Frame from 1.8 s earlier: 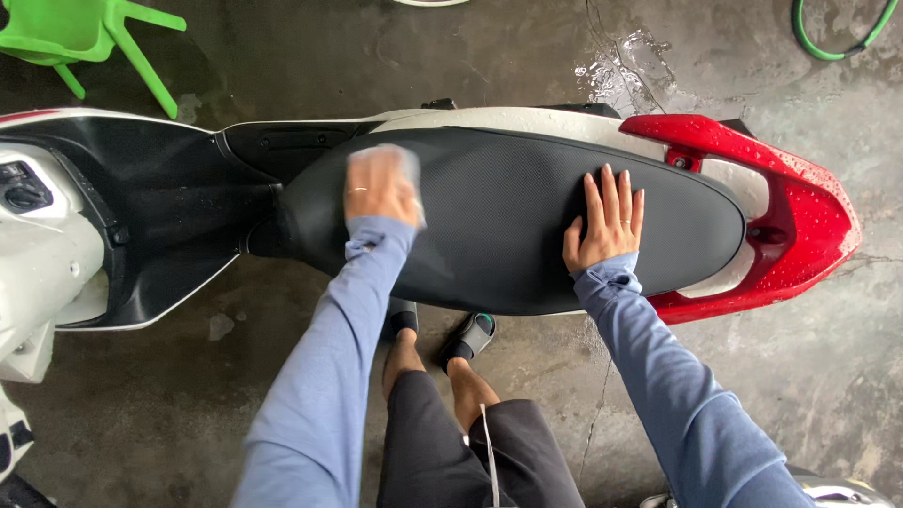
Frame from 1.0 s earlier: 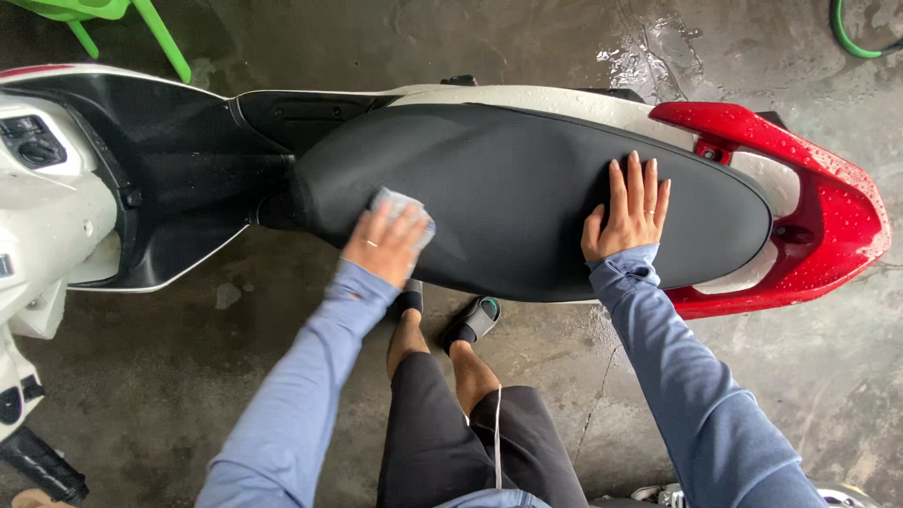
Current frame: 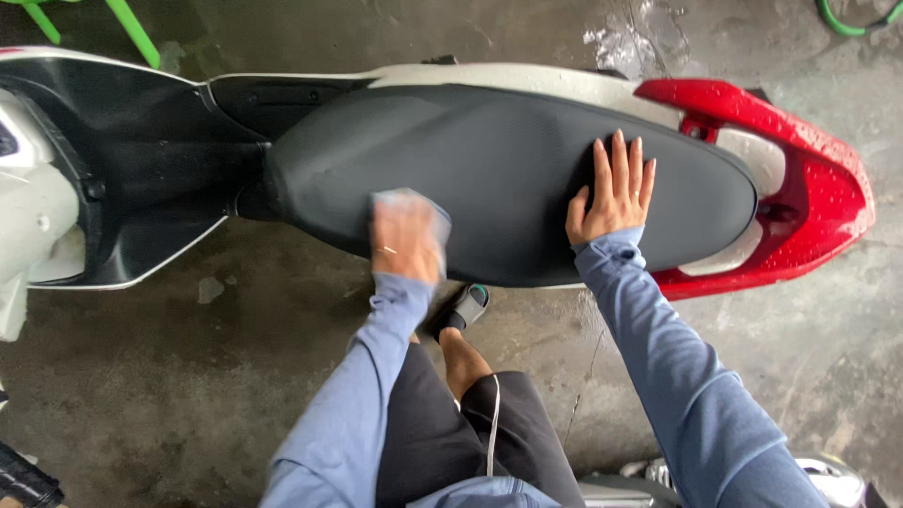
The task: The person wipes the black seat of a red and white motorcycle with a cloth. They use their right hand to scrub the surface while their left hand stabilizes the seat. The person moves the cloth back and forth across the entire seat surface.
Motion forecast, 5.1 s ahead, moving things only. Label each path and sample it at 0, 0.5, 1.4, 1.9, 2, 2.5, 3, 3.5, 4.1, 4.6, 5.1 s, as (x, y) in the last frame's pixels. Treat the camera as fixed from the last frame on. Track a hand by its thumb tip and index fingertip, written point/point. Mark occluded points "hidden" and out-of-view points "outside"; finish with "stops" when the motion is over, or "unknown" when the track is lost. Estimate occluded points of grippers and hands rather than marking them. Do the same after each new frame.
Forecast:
small grey-blue cloth: (412, 223) (479, 253) (502, 175) (499, 259) (453, 220) (385, 227) (307, 173) (418, 160) (527, 126) (516, 110) (495, 103)
left hand: (448, 243)/(451, 214) (486, 263)/(500, 239) (530, 216)/(536, 183) (480, 238)/(480, 214) (458, 224)/(457, 197) (401, 241)/(395, 212) (339, 183)/(329, 153) (430, 168)/(431, 132) (543, 141)/(554, 98) (540, 130)/(549, 90) (514, 132)/(527, 91)

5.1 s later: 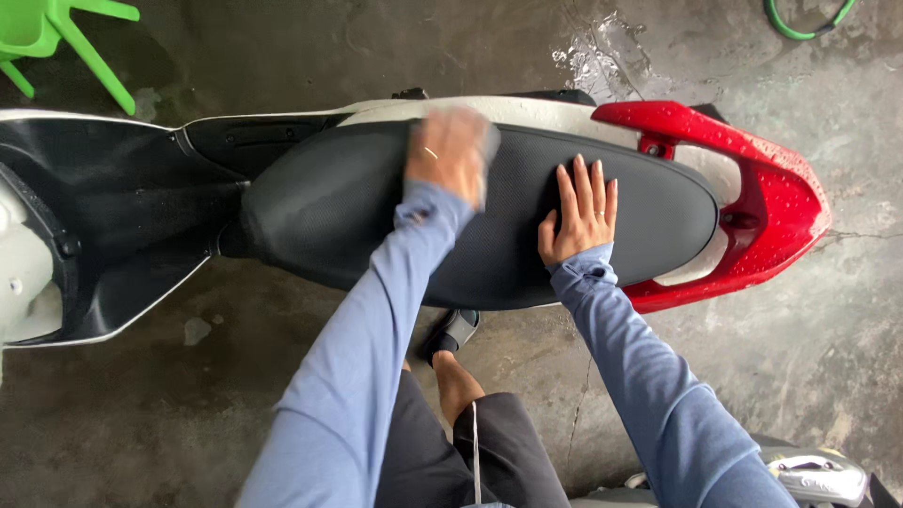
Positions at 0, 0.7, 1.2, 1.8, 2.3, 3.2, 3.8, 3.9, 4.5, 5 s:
small grey-blue cloth: (457, 140) (393, 169) (332, 178) (286, 213) (323, 256) (468, 243) (504, 176) (495, 160) (443, 142) (433, 161)
left hand: (478, 165)/(486, 127) (410, 183)/(408, 150) (372, 190)/(366, 162) (332, 226)/(326, 197) (352, 268)/(351, 243) (488, 259)/(492, 229) (516, 190)/(521, 154) (511, 174)/(519, 138) (461, 151)/(459, 117) (443, 170)/(440, 137)

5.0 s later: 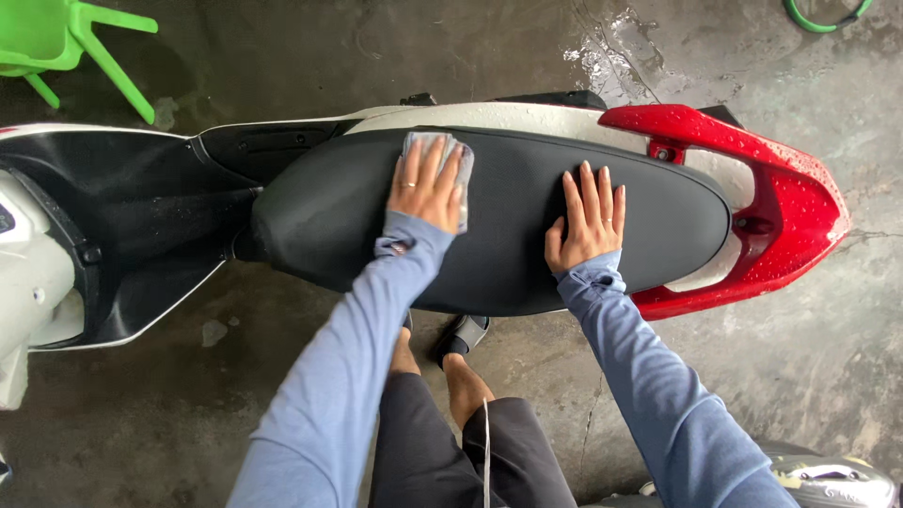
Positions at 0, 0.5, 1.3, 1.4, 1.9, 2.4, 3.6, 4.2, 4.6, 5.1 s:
small grey-blue cloth: (437, 167) (382, 170) (306, 209) (347, 227) (291, 255) (410, 263) (511, 186) (505, 158) (446, 133) (438, 193)
left hand: (447, 175)/(444, 142) (404, 179)/(394, 155) (345, 213)/(338, 188) (360, 238)/(354, 208) (332, 264)/(318, 236) (429, 276)/(432, 251) (527, 202)/(535, 165) (519, 171)/(528, 137) (470, 148)/(468, 120) (452, 201)/(450, 168)

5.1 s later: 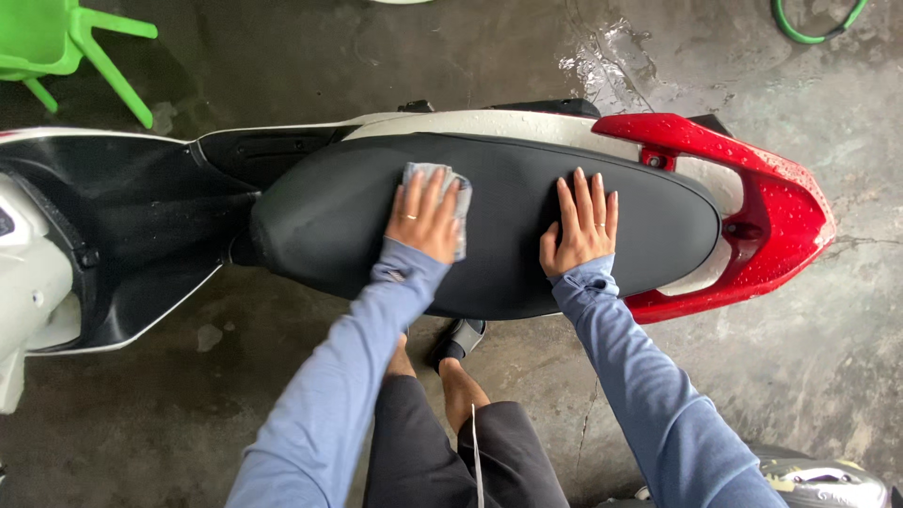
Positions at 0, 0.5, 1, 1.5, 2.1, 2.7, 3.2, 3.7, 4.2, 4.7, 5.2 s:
small grey-blue cloth: (435, 198) (369, 187) (346, 200) (335, 256) (433, 275) (553, 210) (552, 169) (576, 200) (626, 228) (615, 251) (584, 273)
left hand: (449, 205)/(447, 173) (405, 193)/(392, 163) (375, 216)/(366, 185) (342, 257)/(344, 232) (432, 279)/(435, 254) (494, 237)/(489, 197) (465, 250)/(466, 208) stops
right hand: (555, 225)/(560, 177) (554, 227)/(557, 178) (555, 223)/(560, 174) (556, 227)/(560, 178) (557, 227)/(562, 178) (519, 237)/(535, 198) (513, 199)/(527, 157) (551, 217)/(557, 182) (586, 249)/(605, 214) (583, 268)/(596, 237) (570, 280)/(581, 247)

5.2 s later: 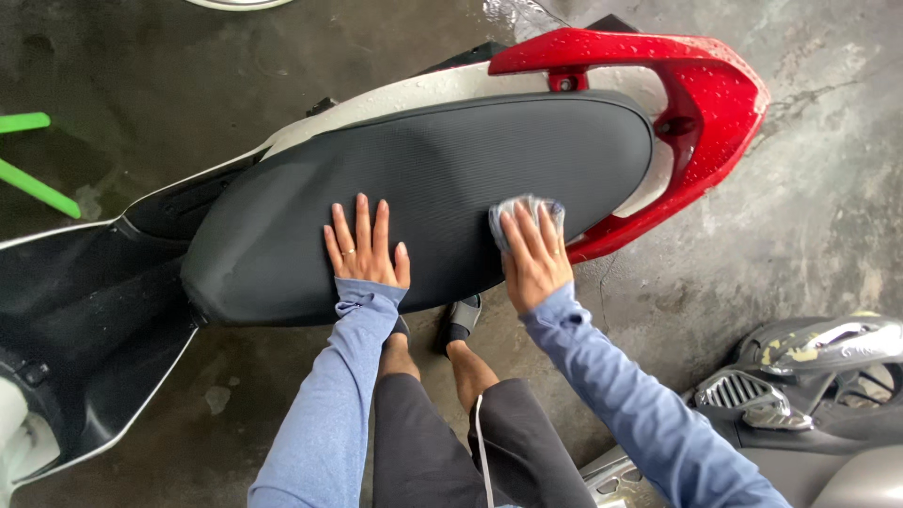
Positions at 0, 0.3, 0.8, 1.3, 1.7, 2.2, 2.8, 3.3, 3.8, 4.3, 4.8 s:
small grey-blue cloth: (526, 224) (545, 214) (529, 177) (506, 251) (605, 173) (556, 124) (455, 132) (428, 100) (433, 136) (462, 129) (488, 213)
right hand: (517, 236)/(513, 200) (525, 232)/(526, 194) (500, 213)/(497, 177) (499, 253)/(488, 225) (577, 194)/(591, 157) (531, 153)/(535, 108) (436, 156)/(413, 124) (406, 132)/(391, 102) (425, 160)/(403, 129) (441, 162)/(429, 128) (476, 236)/(462, 207)

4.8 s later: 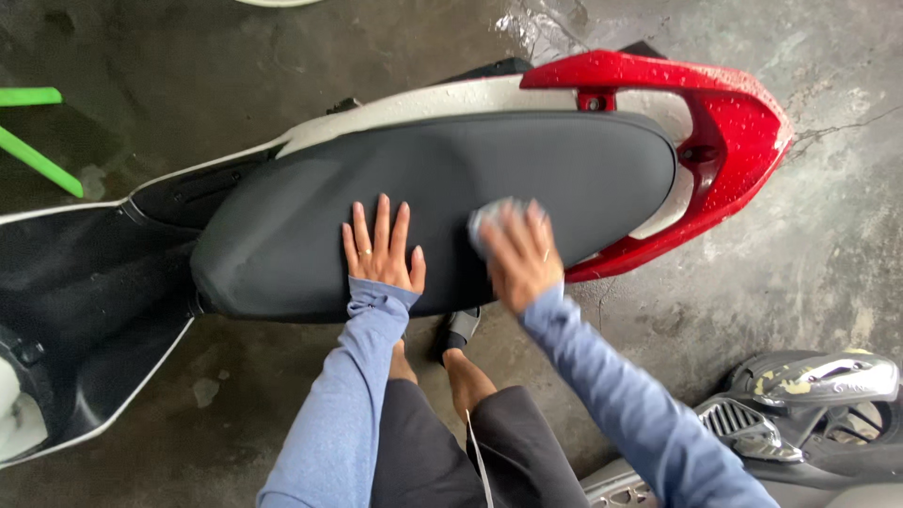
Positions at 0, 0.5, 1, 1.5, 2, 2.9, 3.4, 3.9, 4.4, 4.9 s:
small grey-blue cloth: (508, 229) (540, 218) (537, 206) (555, 227) (638, 179) (502, 119) (458, 152) (458, 151) (501, 187) (521, 250)
right hand: (493, 251)/(483, 221) (521, 244)/(521, 210) (514, 232)/(510, 202) (531, 251)/(537, 219) (607, 194)/(624, 160) (478, 152)/(472, 111) (445, 171)/(429, 140) (436, 179)/(424, 148) (483, 223)/(474, 188) (504, 272)/(505, 238)

